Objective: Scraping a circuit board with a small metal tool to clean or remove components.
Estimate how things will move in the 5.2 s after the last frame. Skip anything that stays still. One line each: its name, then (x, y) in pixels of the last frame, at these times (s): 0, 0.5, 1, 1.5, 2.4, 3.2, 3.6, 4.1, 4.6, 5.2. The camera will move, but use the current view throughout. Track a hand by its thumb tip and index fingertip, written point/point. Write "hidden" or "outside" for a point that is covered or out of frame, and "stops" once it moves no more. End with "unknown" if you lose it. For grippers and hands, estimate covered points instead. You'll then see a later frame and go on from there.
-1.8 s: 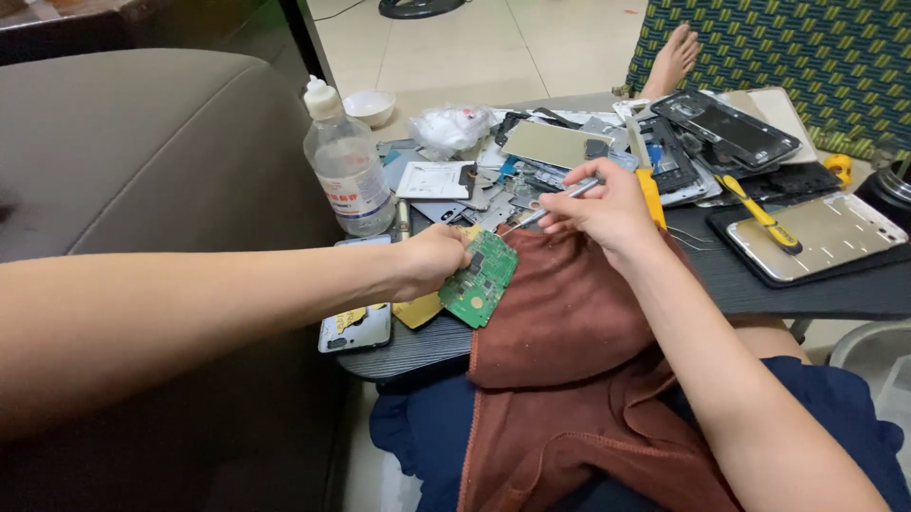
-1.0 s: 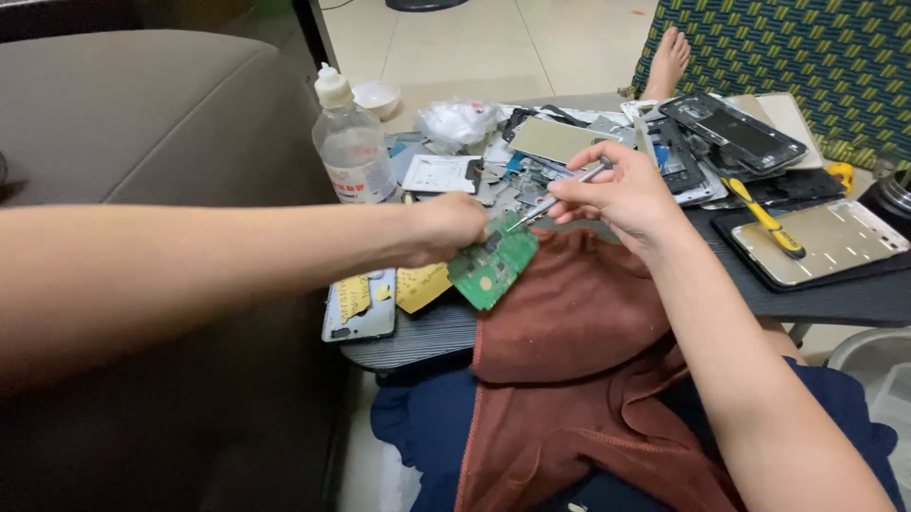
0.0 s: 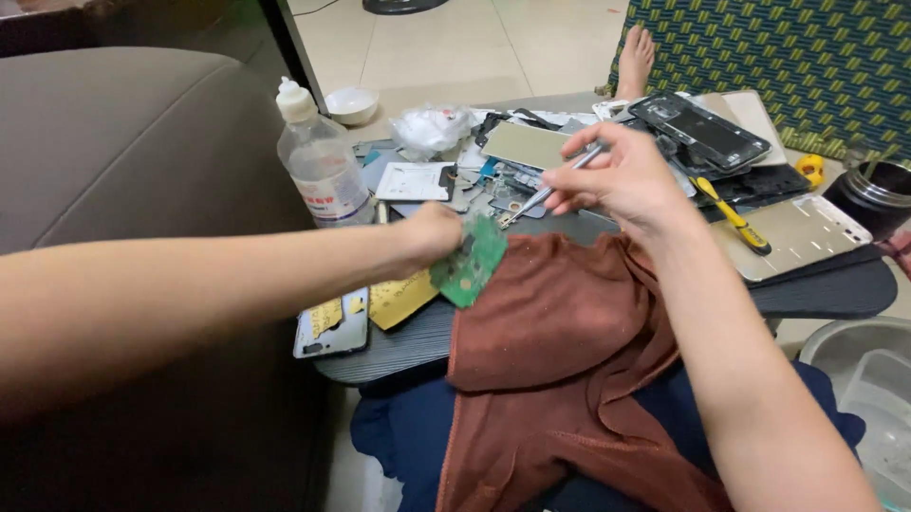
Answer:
green circuit board: (470, 260) (475, 275) (444, 297) (482, 284) (448, 295) (483, 281) (475, 287) stops
slim silver metal tool: (555, 182) (524, 223) (520, 215) (524, 232) (513, 218) (536, 207) (546, 210) (510, 237) (524, 229) (515, 237)
left hand: (467, 240)/(477, 245) (472, 259)/(480, 258) (446, 278)/(454, 274) (479, 265)/(488, 264) (448, 276)/(456, 274) (484, 258)/(490, 253) (474, 270)/(484, 269) stops
right hand: (550, 177)/(566, 152) (516, 238)/(525, 203) (519, 216)/(525, 190) (522, 230)/(529, 204) (514, 216)/(520, 184) (538, 205)/(548, 177) (548, 212)/(556, 185) (510, 235)/(517, 208) (528, 225)/(539, 201) (516, 233)/(527, 211)

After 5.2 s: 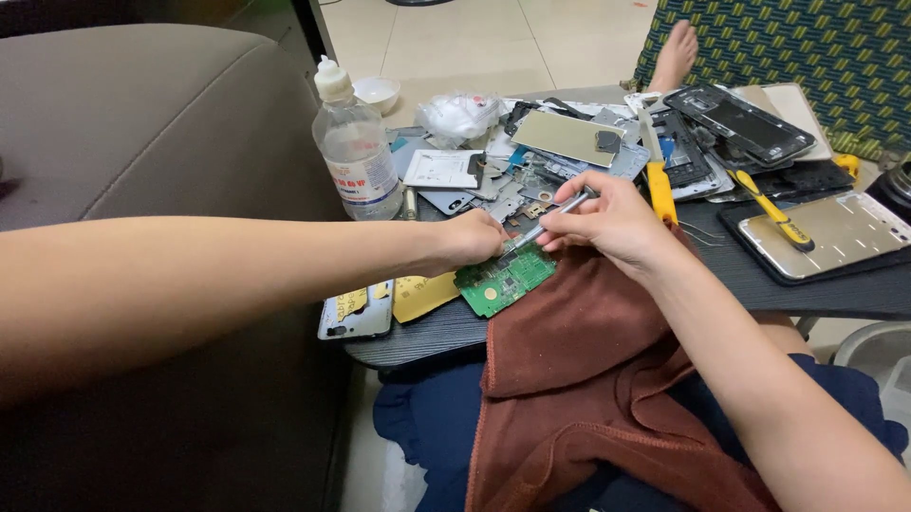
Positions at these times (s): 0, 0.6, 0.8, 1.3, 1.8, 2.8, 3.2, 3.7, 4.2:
slim silver metal tool: (547, 225) (558, 233) (569, 226) (562, 233) (567, 219) (578, 223) (587, 217) (554, 237) (565, 216)
right hand: (548, 220)/(559, 199) (552, 225)/(563, 204) (560, 218)/(570, 200) (552, 224)/(563, 205) (563, 211)/(576, 196) (575, 205)/(586, 193) (584, 199)/(597, 186) (544, 226)/(558, 203) (566, 210)/(577, 192)

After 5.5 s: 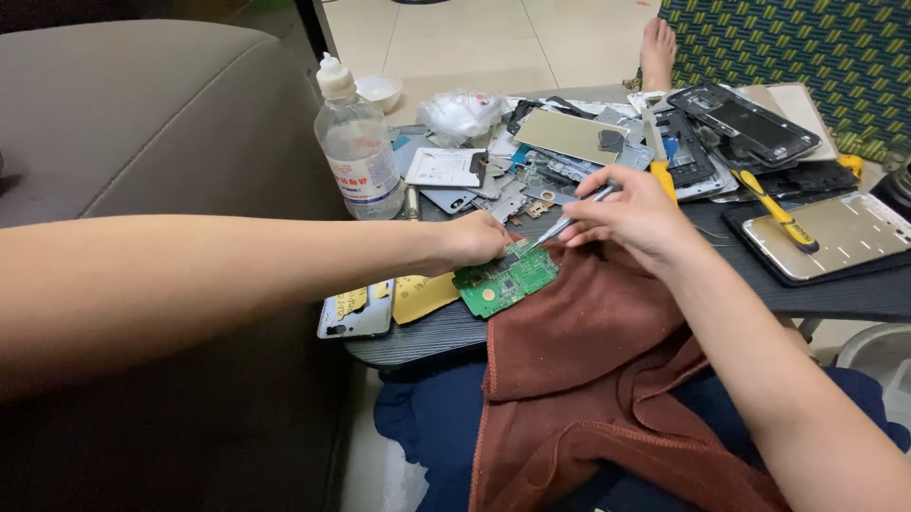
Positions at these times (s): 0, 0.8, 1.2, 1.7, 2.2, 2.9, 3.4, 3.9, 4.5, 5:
green circuit board: (505, 277) (505, 278) (505, 278) (506, 278) (505, 277) (506, 277) (504, 277) (499, 283) (510, 267) (465, 263)
slim silver metal tool: (568, 219) (581, 214) (562, 222) (550, 230) (542, 237) (556, 230) (561, 227) (527, 218) (542, 210) (555, 203)
left hand: (509, 255)/(521, 257) (506, 255)/(519, 258) (507, 254)/(521, 257) (508, 255)/(521, 257) (509, 256)/(520, 259) (509, 254)/(522, 259) (506, 254)/(519, 258) (513, 249)/(516, 254) (503, 253)/(511, 266) (465, 232)/(477, 246)
right hand: (566, 207)/(580, 191) (581, 199)/(594, 185) (561, 211)/(574, 192) (550, 221)/(559, 203) (541, 227)/(551, 209) (546, 221)/(560, 201) (555, 219)/(567, 199) (517, 238)/(512, 226) (452, 297)/(475, 300) (538, 232)/(531, 223)

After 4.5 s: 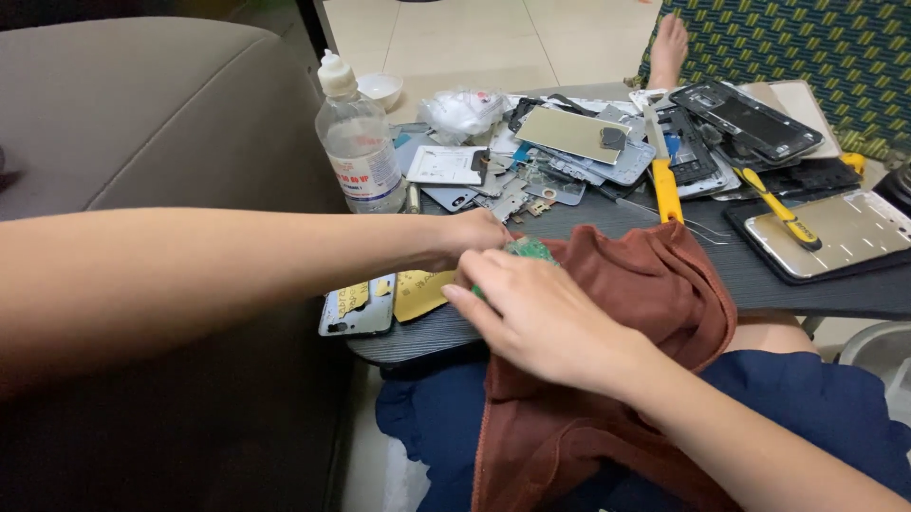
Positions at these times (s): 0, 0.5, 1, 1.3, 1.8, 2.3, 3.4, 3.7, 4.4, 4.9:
green circuit board: (512, 263) (468, 258) (502, 273) (486, 251) (527, 231) (534, 232) (511, 260) stops
slim silver metal tool: (546, 206) (559, 199) (503, 244) (517, 233) (520, 252) (524, 270) (535, 262) (538, 272) (544, 281) (560, 277)
left hand: (506, 249)/(514, 263) (468, 228)/(480, 242) (506, 232)/(515, 237) (512, 228)/(516, 236) (508, 242)/(517, 255) (510, 241)/(518, 254) (505, 237)/(514, 252) (512, 240)/(520, 254) stops
right hand: (455, 291)/(477, 296) (542, 228)/(535, 218) (508, 257)/(503, 264) (510, 247)/(514, 261) (500, 276)/(509, 295) (499, 275)/(534, 293) (507, 261)/(544, 289) (504, 275)/(546, 299) (497, 300)/(546, 309) (501, 293)/(565, 301)

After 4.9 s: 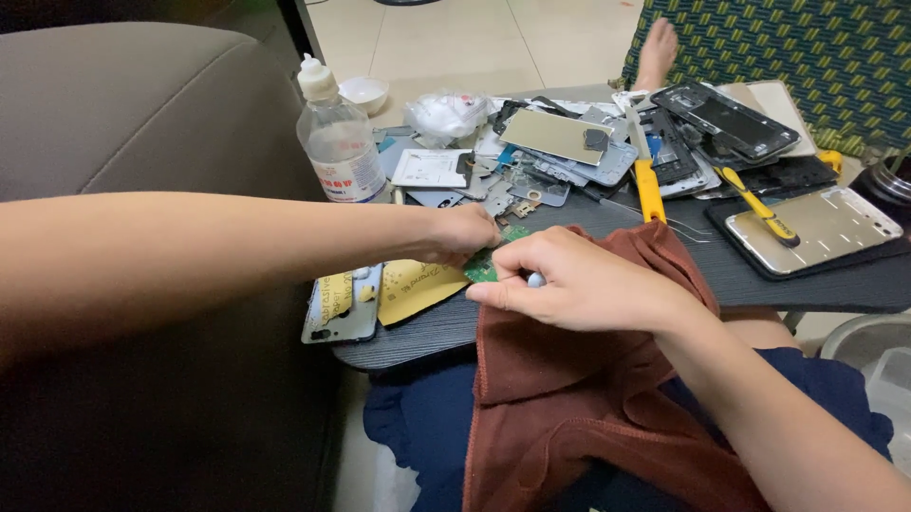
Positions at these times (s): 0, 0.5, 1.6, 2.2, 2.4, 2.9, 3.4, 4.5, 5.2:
green circuit board: (492, 257) (490, 253) (493, 250) (491, 265) (490, 259) (500, 265) (502, 261) hidden (553, 237)
slim silver metal tool: (535, 279) (531, 278) (525, 277) (535, 269) (527, 274) (616, 170) (557, 211) hidden hidden
left hand: (495, 241)/(501, 253) (494, 242)/(496, 255) (492, 243)/(497, 257) (489, 245)/(497, 256) (489, 242)/(495, 252) (498, 243)/(497, 252) (507, 249)/(500, 253) (534, 225)/(551, 223) (560, 219)/(539, 209)
right hand: (478, 296)/(540, 302) (474, 284)/(536, 304) (477, 279)/(538, 297) (478, 272)/(543, 293) (482, 280)/(540, 293) (594, 209)/(626, 227) (569, 251)/(578, 241) (547, 187)/(555, 194) (602, 155)/(597, 160)

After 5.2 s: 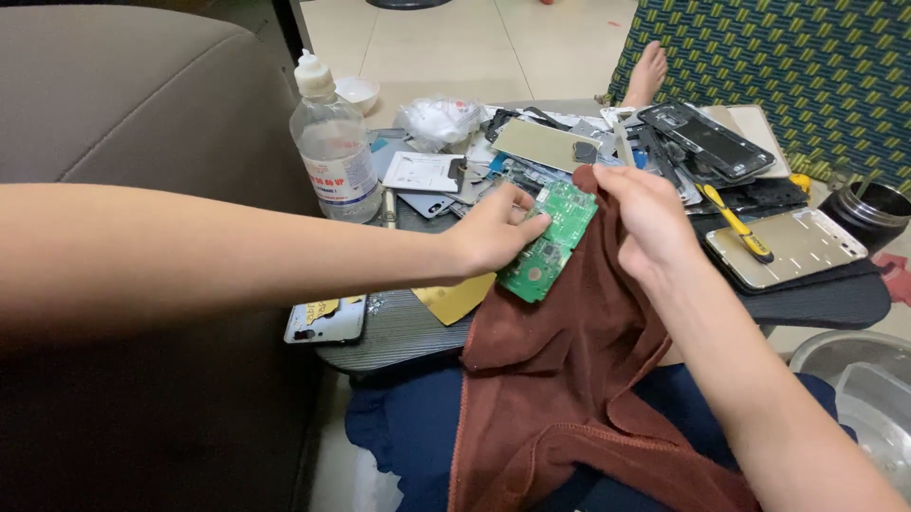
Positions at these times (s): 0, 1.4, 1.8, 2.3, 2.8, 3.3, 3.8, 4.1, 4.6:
green circuit board: (548, 242) (531, 256) (520, 265) (524, 250) (535, 274) (506, 218) (516, 232) (543, 234) (540, 261)
rust-brown cloth: (572, 363) (566, 386) (561, 386) (576, 365) (565, 373) (555, 376) (553, 373) (562, 360) (562, 381)
left hand: (556, 224)/(535, 214) (532, 238)/(512, 246) (525, 234)/(503, 245) (521, 239)/(504, 252) (527, 249)/(526, 256) (496, 230)/(507, 234) (499, 224)/(506, 221) (524, 224)/(531, 219) (522, 229)/(538, 227)
right hand: (598, 164)/(593, 169) (552, 205)/(554, 201) (533, 238)/(521, 220) (589, 194)/(584, 204) (538, 221)/(546, 200) (518, 218)/(529, 198) (530, 222)/(534, 210) (587, 201)/(591, 189) (577, 204)/(581, 196)

